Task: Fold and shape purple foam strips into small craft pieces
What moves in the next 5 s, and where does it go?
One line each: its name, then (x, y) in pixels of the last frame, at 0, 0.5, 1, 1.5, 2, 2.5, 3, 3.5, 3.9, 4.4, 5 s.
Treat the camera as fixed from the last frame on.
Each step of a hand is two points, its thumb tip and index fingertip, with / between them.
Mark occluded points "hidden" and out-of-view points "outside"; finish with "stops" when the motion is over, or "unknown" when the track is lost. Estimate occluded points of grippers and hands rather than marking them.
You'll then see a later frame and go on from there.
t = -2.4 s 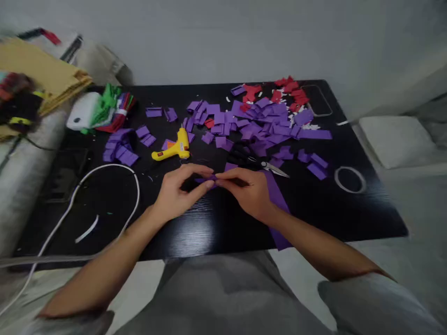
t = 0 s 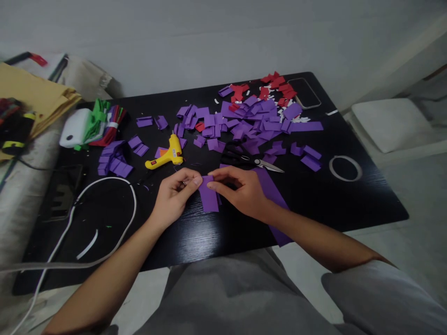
right hand: (206, 187)/(207, 177) (208, 192)/(203, 177) (207, 185)/(207, 183) (208, 183)/(208, 182) (210, 183)/(209, 184) (211, 184)/(207, 183) (211, 183)/(207, 181) (206, 186)/(209, 180) (208, 186)/(207, 182) (208, 185)/(209, 186) (210, 182)/(210, 185)

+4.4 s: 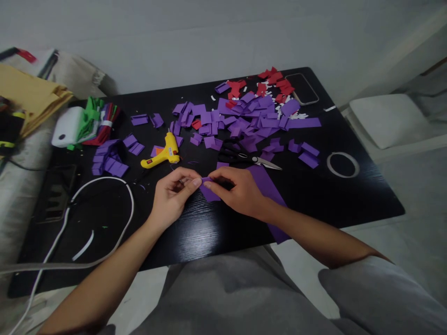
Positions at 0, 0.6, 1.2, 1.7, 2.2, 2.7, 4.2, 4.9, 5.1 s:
creased purple strip: (209, 190) (210, 193) (209, 193) (208, 194) (207, 195) (203, 202) (204, 200) (203, 203) (192, 192)
left hand: (204, 180)/(200, 181) (205, 184)/(204, 182) (201, 183)/(202, 182) (201, 182)/(202, 181) (203, 183)/(202, 183) (204, 186)/(202, 188) (205, 189)/(202, 194) (203, 190)/(200, 196) (195, 181)/(188, 187)
right hand: (205, 184)/(206, 184) (207, 181)/(207, 184) (206, 181)/(207, 183) (208, 181)/(207, 184) (208, 182)/(207, 186) (214, 186)/(214, 190) (204, 192)/(206, 193) (209, 193)/(211, 193) (211, 183)/(215, 185)

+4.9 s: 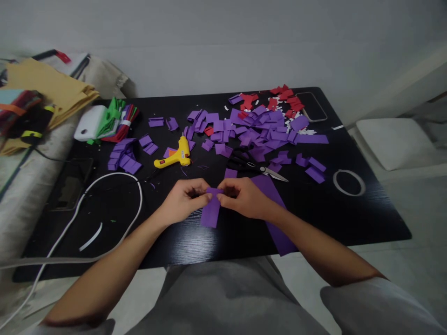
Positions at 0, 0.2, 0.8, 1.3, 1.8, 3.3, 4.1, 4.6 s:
creased purple strip: (211, 207) (202, 194) (215, 205) (213, 204) (210, 203) (215, 191) (218, 189) (211, 183)
left hand: (212, 194)/(208, 199) (206, 185)/(198, 189) (212, 197)/(209, 200) (213, 193)/(210, 195) (211, 193)/(207, 195) (209, 190)/(212, 184) (210, 194)/(214, 183) (204, 181)/(201, 187)
right hand: (217, 197)/(219, 198) (221, 188)/(223, 190) (216, 197)/(217, 199) (215, 195)/(217, 197) (219, 195)/(220, 195) (219, 179)/(212, 174) (215, 184)/(211, 179) (212, 189)/(208, 187)

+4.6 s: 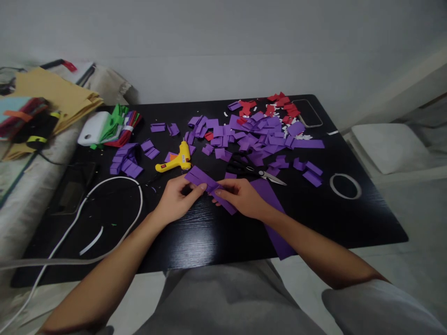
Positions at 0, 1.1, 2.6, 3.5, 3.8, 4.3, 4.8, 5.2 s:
left hand: (205, 185)/(201, 190) (203, 179)/(193, 163) (199, 175)/(189, 168) (203, 179)/(192, 172) (203, 181)/(194, 173) (204, 183)/(196, 175) (199, 183)/(198, 180) (201, 185)/(197, 174)
right hand: (212, 193)/(208, 190) (217, 187)/(218, 177) (217, 193)/(215, 180) (220, 185)/(224, 180) (222, 185)/(224, 180) (222, 185)/(217, 181) (221, 190)/(215, 182) (216, 193)/(215, 187)

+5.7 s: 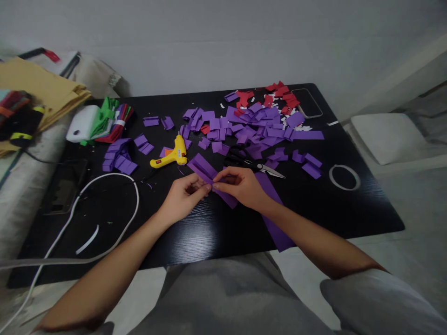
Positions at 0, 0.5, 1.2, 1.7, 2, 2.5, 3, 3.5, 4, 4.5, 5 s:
creased purple strip: (212, 181) (211, 180) (212, 183) (213, 184) (212, 184) (212, 186) (213, 186) (213, 186) (214, 188) (214, 188) (211, 191)
left hand: (212, 187)/(209, 190) (209, 185)/(209, 191) (210, 188)/(208, 191) (209, 186)/(206, 191) (209, 183)/(201, 179) (208, 183)/(203, 182) (206, 185)/(207, 176) (205, 181)/(207, 179) (206, 188)/(208, 179) (206, 188)/(208, 182) (209, 188)/(207, 181)

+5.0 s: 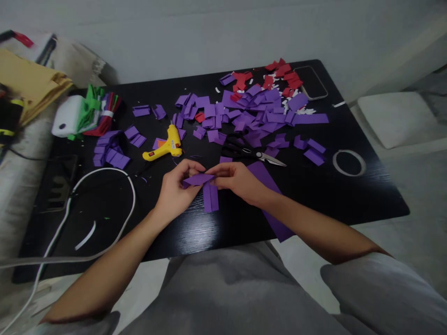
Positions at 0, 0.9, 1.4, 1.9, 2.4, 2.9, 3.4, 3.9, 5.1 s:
creased purple strip: (208, 182) (210, 181) (209, 182) (206, 181) (206, 183) (207, 182) (207, 182) (216, 173) (214, 179)
right hand: (210, 185)/(205, 176) (206, 180)/(205, 175) (206, 181)/(208, 174) (207, 180)/(207, 175) (205, 186)/(206, 175) (208, 181)/(207, 173) (204, 181)/(205, 177) (213, 173)/(211, 172) (205, 176)/(206, 176)

